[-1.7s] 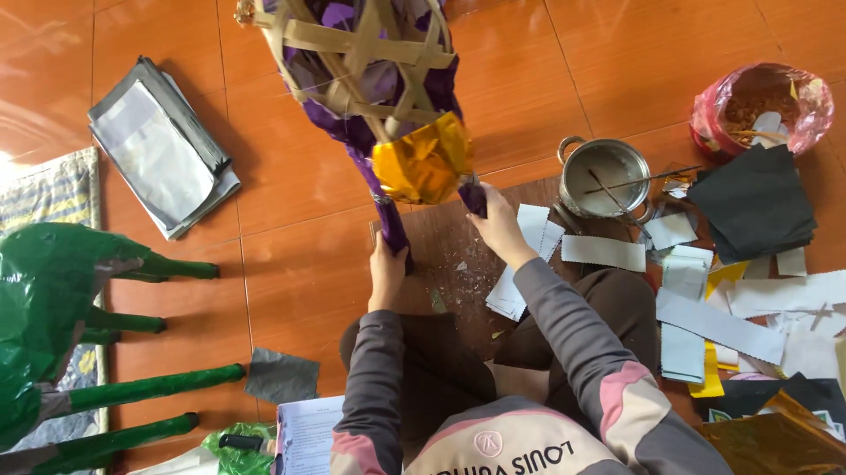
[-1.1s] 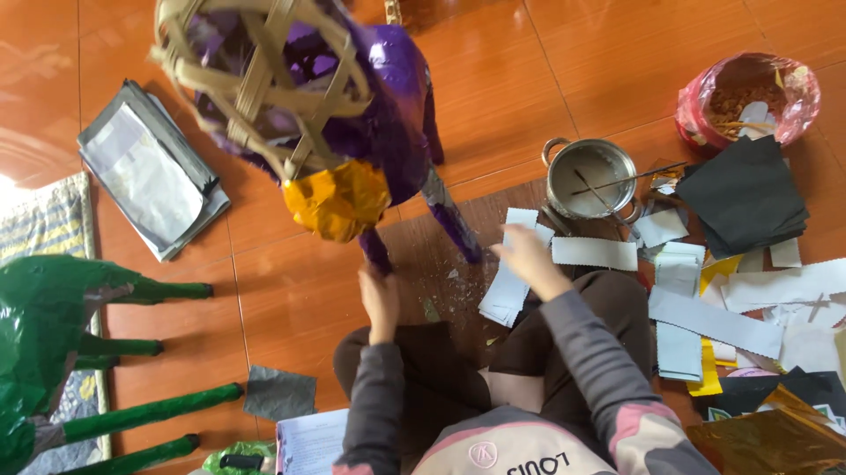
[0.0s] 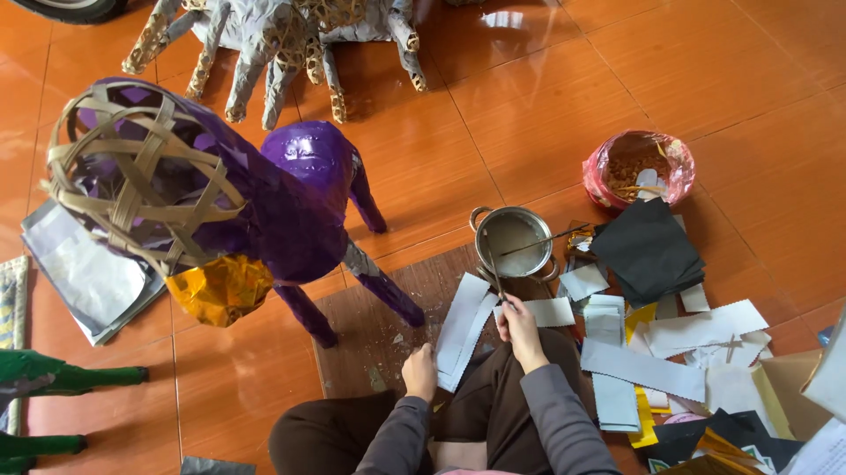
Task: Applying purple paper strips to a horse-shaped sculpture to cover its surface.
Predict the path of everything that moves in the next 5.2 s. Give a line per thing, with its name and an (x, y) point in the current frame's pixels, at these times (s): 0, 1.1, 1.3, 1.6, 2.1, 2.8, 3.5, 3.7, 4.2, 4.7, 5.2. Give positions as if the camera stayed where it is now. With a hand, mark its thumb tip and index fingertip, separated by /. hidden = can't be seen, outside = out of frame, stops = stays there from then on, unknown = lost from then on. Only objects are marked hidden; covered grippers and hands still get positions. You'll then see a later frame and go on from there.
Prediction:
thin glue brush: (494, 273) (425, 346) (385, 360) (383, 369) (369, 338) (365, 343) (367, 328) (371, 343) (388, 356) (497, 273) (477, 282)
purple paper strip with white back: (459, 323) (404, 351) (391, 346) (373, 334) (384, 343) (375, 349) stops
left hand: (433, 352)/(433, 354) (382, 366)/(383, 370) (390, 369)/(386, 369) (381, 367)/(380, 369) (387, 376)/(387, 376) (382, 385)/(380, 376) (387, 390)/(383, 379) (387, 390)/(383, 378) (388, 385)/(387, 373) (376, 386)/(377, 373) (381, 378)/(380, 368)
right hand: (504, 302)/(498, 293) (453, 379)/(442, 378) (420, 387)/(413, 391) (419, 389)/(415, 398) (393, 351)/(386, 342) (393, 360)/(385, 347) (396, 355)/(385, 336) (402, 371)/(391, 353) (409, 380)/(397, 367) (503, 274)/(510, 276) (482, 298)/(475, 297)

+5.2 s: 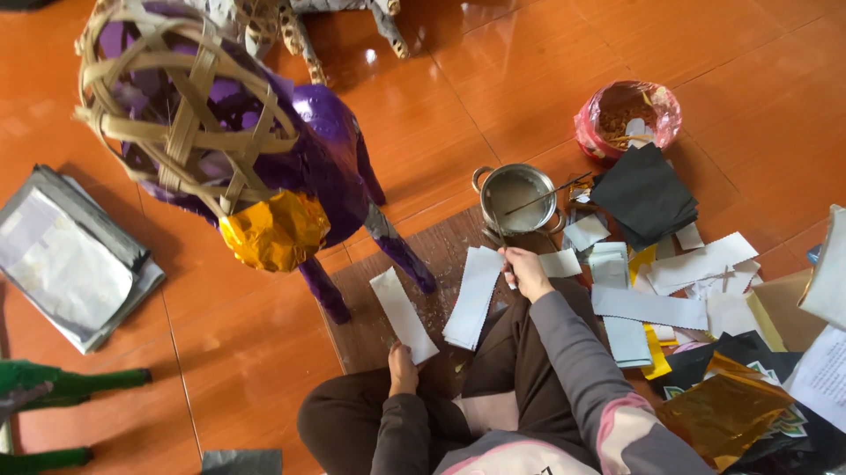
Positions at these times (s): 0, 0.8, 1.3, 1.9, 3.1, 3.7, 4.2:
thin glue brush: (500, 235) (402, 310) (460, 378) (541, 233) (535, 241) stops
purple paper strip with white back: (403, 315) (399, 318) (400, 321) (414, 323) (391, 347) outside (160, 14)
left hand: (409, 343)/(406, 334) (418, 345)/(414, 342) (411, 344)/(415, 347) (430, 354)/(427, 340) (309, 398)/(312, 395) outside (99, 166)/(103, 121)
right hand: (507, 249)/(499, 250) (429, 327)/(420, 317) (486, 393)/(475, 384) (559, 252)/(553, 248) (455, 322)/(449, 315) outside (297, 38)/(250, 31)

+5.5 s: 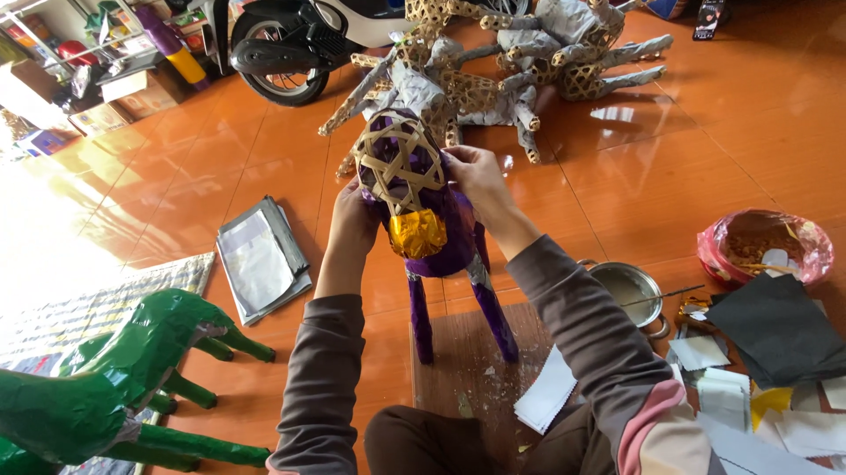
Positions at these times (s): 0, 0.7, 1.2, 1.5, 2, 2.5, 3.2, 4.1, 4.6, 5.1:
thin glue brush: (616, 318) (616, 318) (616, 318) (616, 318) (616, 318) (616, 318) (624, 308) (589, 366) (483, 356) (467, 350)
purple paper strip with white back: (547, 391) (547, 391) (547, 391) (547, 391) (547, 391) (559, 353) (487, 371) (482, 364) (475, 369) (464, 366)
left hand: (380, 176)/(385, 168) (384, 188)/(375, 164) (384, 196)/(354, 176) (363, 271)/(360, 254) (472, 401)/(476, 399) (537, 390)/(543, 399) (477, 418)/(480, 406) (485, 398)/(488, 399) (492, 410)/(485, 412) (487, 409)/(479, 406)
right hand: (435, 156)/(431, 152) (454, 180)/(443, 145) (456, 195)/(448, 160) (506, 279)/(508, 248) (527, 427)/(537, 405) (527, 410)/(530, 402) (635, 329)/(629, 332) (595, 367)/(582, 366) (519, 381)/(509, 369) (498, 380)/(493, 367)

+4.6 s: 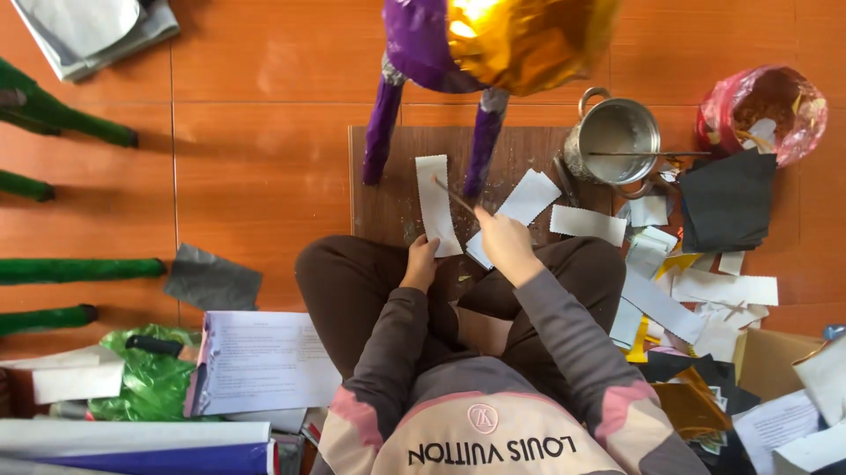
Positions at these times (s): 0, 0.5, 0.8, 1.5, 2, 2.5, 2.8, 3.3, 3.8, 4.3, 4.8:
thin glue brush: (456, 197) (433, 183) (425, 173) (445, 182) (457, 187) (442, 199) (562, 229) (601, 165) (579, 189) (457, 214) (473, 288)
purple paper strip with white back: (438, 205) (422, 197) (425, 197) (435, 199) (439, 204) (441, 204) (454, 199) (481, 209) (472, 204) (439, 199) (437, 198)
right hand: (486, 225)/(476, 209) (459, 218)/(455, 201) (449, 208)/(444, 191) (463, 222)/(455, 201) (470, 226)/(463, 207) (469, 233)/(454, 220) (563, 252)/(560, 237) (595, 192)/(594, 185) (566, 212)/(553, 209) (482, 236)/(474, 229) (490, 308)/(484, 298)

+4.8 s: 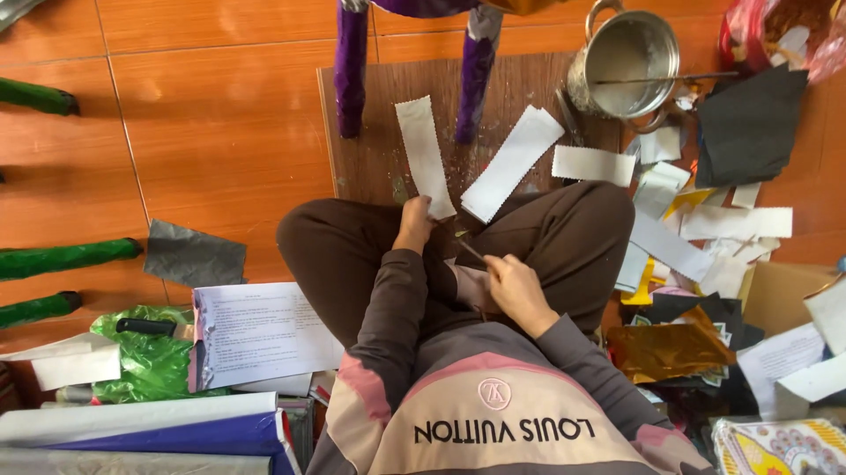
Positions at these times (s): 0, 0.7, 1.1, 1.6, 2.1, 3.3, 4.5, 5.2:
thin glue brush: (472, 251) (639, 115) stops
purple paper strip with white back: (424, 157) (440, 161) (446, 158) (462, 195) hidden hidden hidden hidden
left hand: (429, 199)/(425, 199) (453, 201)/(431, 185) (439, 196)/(439, 190) (456, 199)/(447, 180) unknown
right hand: (490, 269)/(484, 259) (639, 156)/(639, 154) (481, 206)/(477, 183) (489, 192)/(488, 197) unknown

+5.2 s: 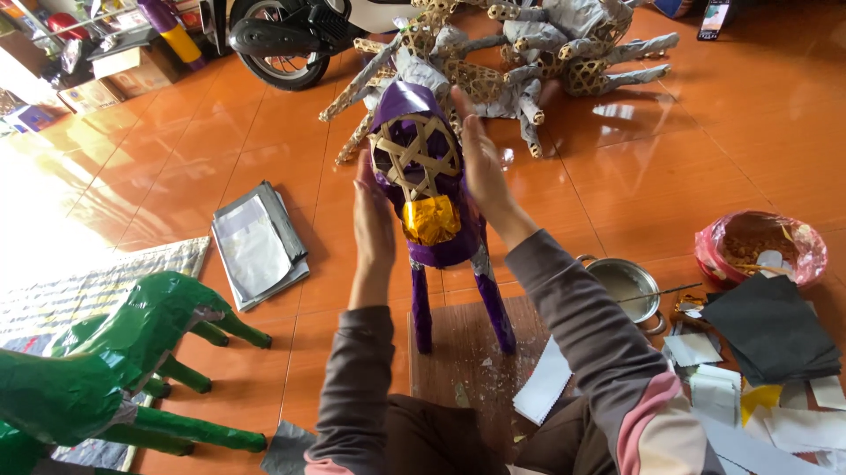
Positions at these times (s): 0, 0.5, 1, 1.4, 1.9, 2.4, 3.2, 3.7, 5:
thin glue brush: (622, 311) (622, 311) (622, 311) (622, 311) (622, 311) (622, 311) (624, 317) (583, 323) (461, 344)
purple paper strip with white back: (543, 383) (543, 383) (543, 383) (543, 383) (554, 353) (530, 366) (491, 380) (465, 340) (469, 362)
left hand: (354, 173)/(363, 145) (353, 215)/(357, 188) (479, 390)/(487, 388) (486, 392)/(494, 393) (490, 386)/(499, 392) (505, 397)/(512, 399) (481, 388)/(478, 389) (472, 370)/(467, 363) (480, 396)/(471, 393)
right hand: (473, 114)/(453, 88) (510, 150)/(487, 128) (521, 397)/(525, 379) (524, 405)/(536, 388) (531, 390)/(529, 394) (510, 419)/(502, 409) (632, 332)/(628, 330) (592, 354)/(583, 350) (487, 375)/(480, 360)

